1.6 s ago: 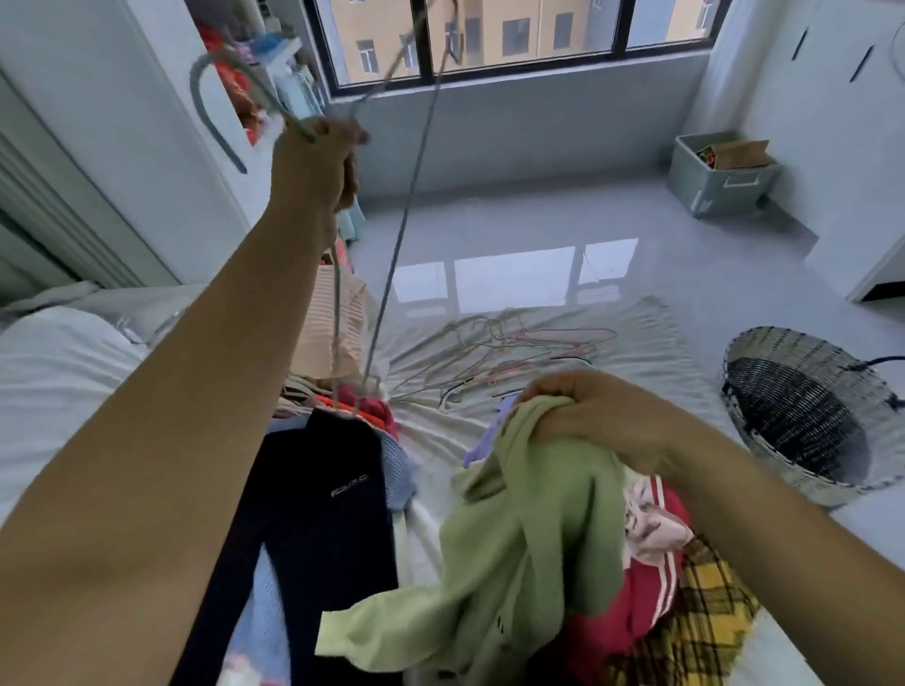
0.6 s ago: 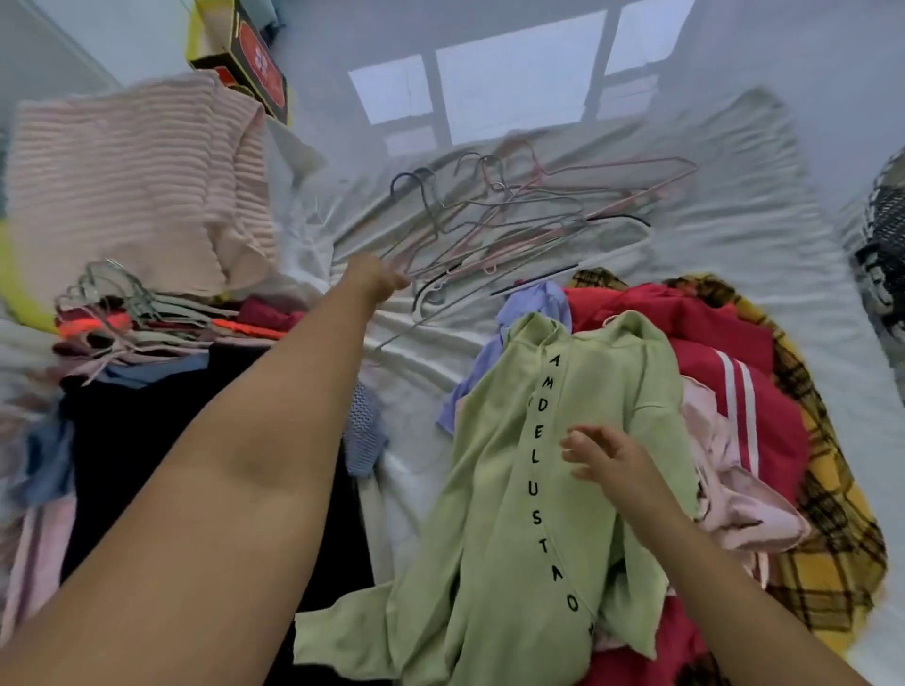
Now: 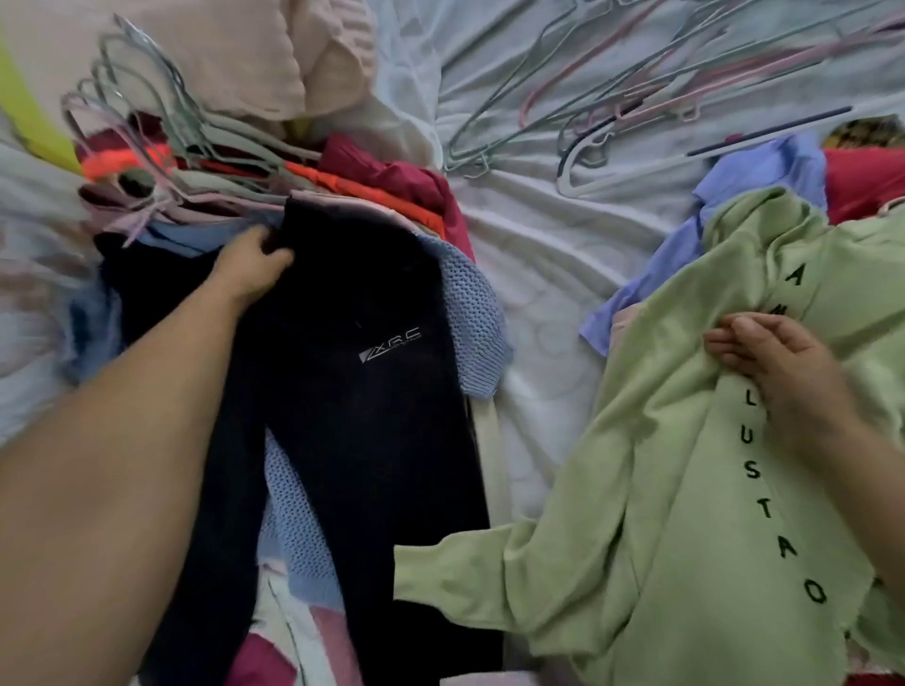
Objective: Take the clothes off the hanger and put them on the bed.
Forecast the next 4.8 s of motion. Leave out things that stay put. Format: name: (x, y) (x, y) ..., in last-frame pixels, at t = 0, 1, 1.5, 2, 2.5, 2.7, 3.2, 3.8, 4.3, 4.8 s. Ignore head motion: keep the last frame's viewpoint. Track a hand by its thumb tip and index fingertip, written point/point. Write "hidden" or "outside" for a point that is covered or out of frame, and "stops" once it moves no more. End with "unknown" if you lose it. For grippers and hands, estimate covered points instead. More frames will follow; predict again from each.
black pants: (332, 382) outside hidden hidden hidden outside hidden (653, 625) stops
pink wire hanger: (184, 198) hidden hidden hidden hidden hidden hidden (704, 247) (717, 98) (684, 165)
blue knit top: (467, 325) (467, 325) (467, 325) (467, 325) (467, 325) (467, 325) (467, 325) (467, 325) (467, 325) (313, 405)
gray-green wire hanger: hidden hidden hidden hidden hidden hidden hidden (190, 204) (190, 204) (193, 224)
left hand: (290, 254)/(278, 243) (29, 612)/outside unknown
right hand: (745, 317)/(727, 317) (25, 680)/(66, 536) unknown

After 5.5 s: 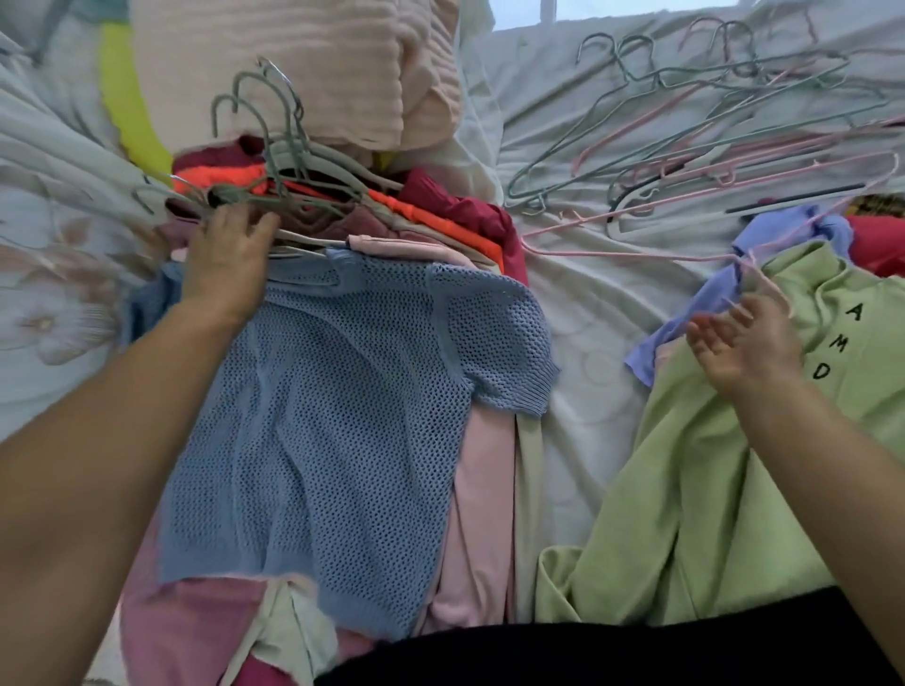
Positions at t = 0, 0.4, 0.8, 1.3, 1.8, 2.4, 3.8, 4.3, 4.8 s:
blue knit top: (332, 417) (294, 425) (28, 552) hidden hidden hidden (546, 591) outside (804, 475)
gray-green wire hanger: (262, 243) (239, 216) (154, 211) hidden hidden hidden hidden hidden hidden
left hand: (251, 233)/(261, 213) (235, 224)/(234, 218) (163, 227)/(132, 196) unknown
right hand: (737, 287)/(720, 294) (683, 117)/(707, 93) (737, 147)/(746, 154) unknown

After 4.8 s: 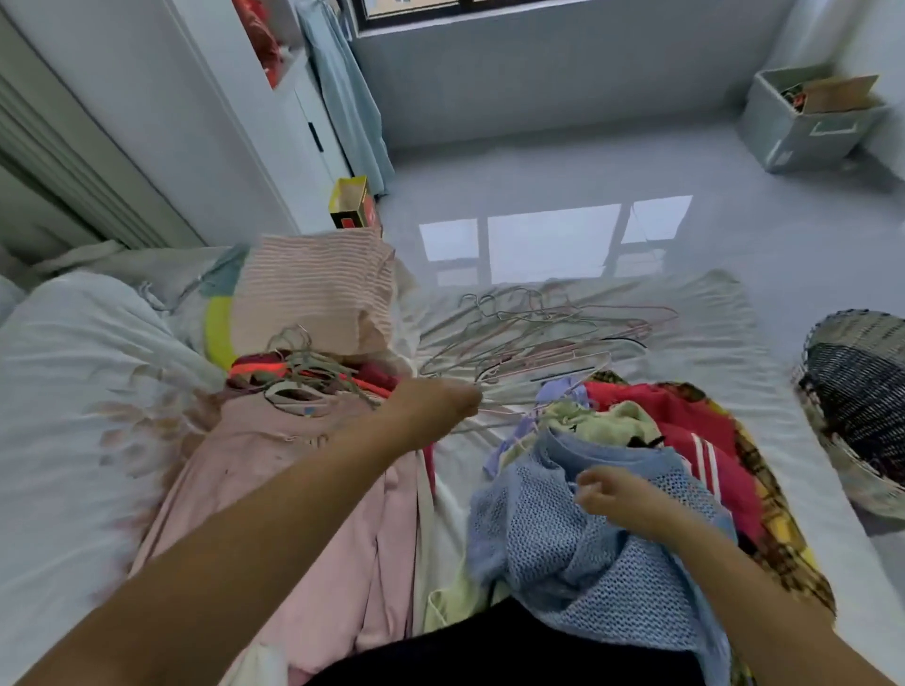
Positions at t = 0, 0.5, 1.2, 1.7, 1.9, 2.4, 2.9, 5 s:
gray-green wire hanger: (488, 396) (511, 345) (476, 365) (476, 365) (476, 365) hidden hidden hidden
light pink lettered sweatshirt: (290, 523) (290, 523) (316, 520) (302, 527) (297, 506) (270, 524) (357, 548) (588, 559)
white hanger with black grips: (297, 396) (297, 396) (298, 389) (296, 425) (294, 416) (292, 402) (317, 427) (469, 421)
left hand: (477, 396)/(474, 393) (530, 353)/(531, 327) (303, 409)/(279, 382) (290, 427)/(285, 429) (298, 413)/(287, 419) (289, 398)/(249, 423) (281, 436)/(253, 468) (483, 387)/(487, 394)
right hand: (572, 491)/(572, 489) (566, 545)/(563, 541) (542, 464)/(544, 482) (508, 474)/(526, 486) (491, 474)/(484, 477) (353, 399)/(347, 396) (503, 358)/(486, 354) (605, 556)/(601, 545)

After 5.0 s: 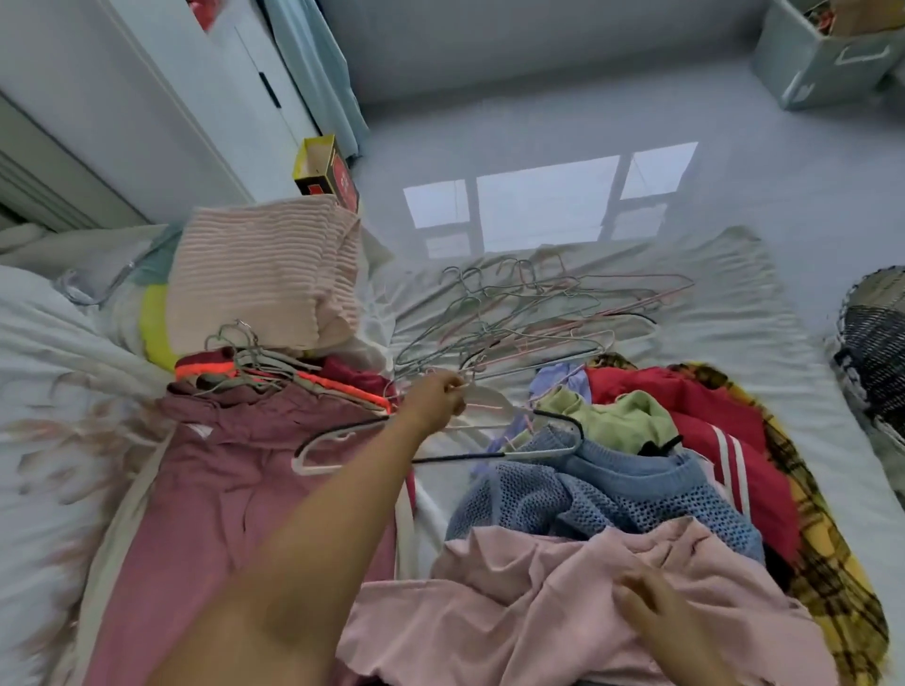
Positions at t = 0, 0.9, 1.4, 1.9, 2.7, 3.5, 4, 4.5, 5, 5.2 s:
light pink lettered sweatshirt: (594, 601) (515, 602) stops
white hanger with black grips: (445, 431) (454, 390) stops
dusty rose pants: (233, 516) (275, 496) (214, 522) outside hidden outside outside outside (641, 674) (636, 625)
gray-green wire hanger: (240, 385) (247, 383) (216, 419) (184, 482) (152, 468) (148, 537) (167, 431) (268, 133) (432, 425) (457, 379)
left hand: (460, 393)/(465, 400) (259, 406)/(241, 374) (225, 410)/(210, 419) (171, 482)/(176, 474) outside outside outside outside (417, 422)/(423, 414) (442, 395)/(456, 384)
right hand: (616, 601)/(610, 588) (567, 551)/(577, 564) (544, 541)/(538, 544) (230, 481)/(258, 435) (471, 434)/(448, 454) (488, 470)/(471, 502) (480, 505)/(466, 532) (844, 471)/(819, 487) (641, 519)/(631, 514) (633, 521)/(627, 516)

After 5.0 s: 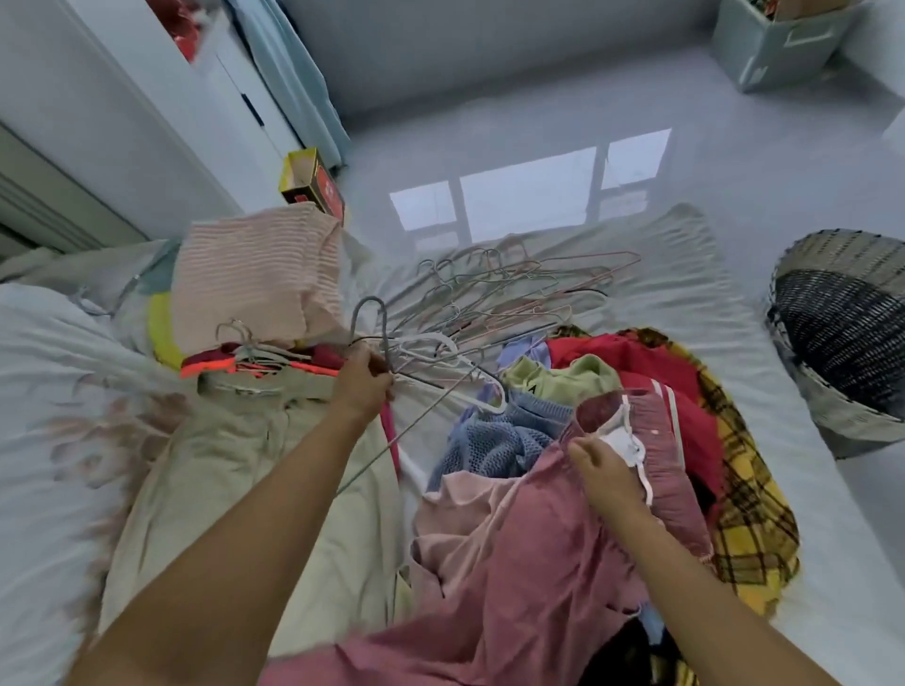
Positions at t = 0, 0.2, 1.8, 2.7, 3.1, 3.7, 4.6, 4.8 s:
dusty rose pants: (566, 559) (574, 538) (582, 519) stops
gray-green wire hanger: (403, 389) (426, 353) (465, 313) hidden hidden hidden hidden hidden
khaki drawstring pants: (254, 516) (254, 516) hidden (254, 519) (231, 511) (290, 473) (544, 505) (522, 502)
gray-green wire hanger: (247, 368) (247, 368) hidden (328, 376) (300, 323) (179, 360) (144, 265) (242, 423)
left hand: (382, 379)/(384, 369) (405, 359)/(416, 349) unknown

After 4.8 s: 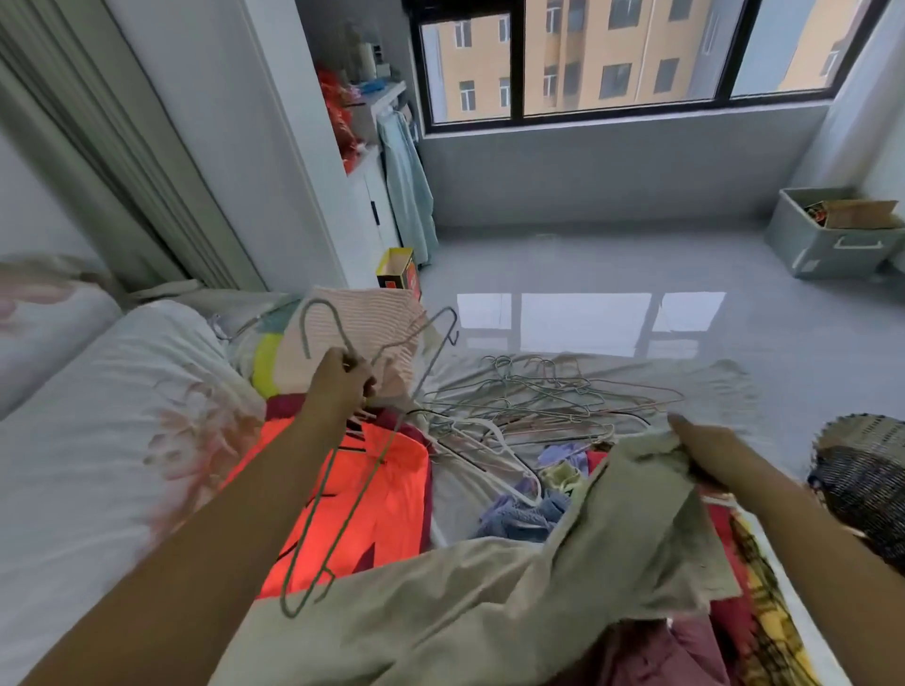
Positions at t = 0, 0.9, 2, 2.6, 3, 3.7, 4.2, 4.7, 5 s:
khaki drawstring pants: (544, 594) (572, 608) stops
gray-green wire hanger: (361, 438) (484, 391) (460, 413) (460, 413) hidden hidden hidden hidden hidden
neon orange top: (346, 509) (346, 509) (320, 503) (294, 517) (281, 468) (288, 493) (466, 517) (484, 555) (519, 592)
pale hanger with black grips: (342, 413) (342, 413) (300, 444) (291, 470) (272, 412) (301, 373) (439, 269) (421, 268) (454, 350)
left hand: (361, 366)/(359, 366) (461, 378)/(450, 370) (295, 437)/(287, 439) (301, 449)/(287, 451) (272, 391)/(268, 395) (271, 314)/(247, 331) (366, 236)/(351, 266) (378, 263)/(384, 265) (439, 317)/(439, 324)
right hand: (667, 413)/(662, 448) (557, 535)/(544, 542) (535, 533)/(523, 541) (506, 519)/(494, 523) (341, 423)/(384, 398) (500, 337)/(481, 334) (549, 383)/(533, 391) (571, 458)/(570, 465) (579, 492)/(580, 502)

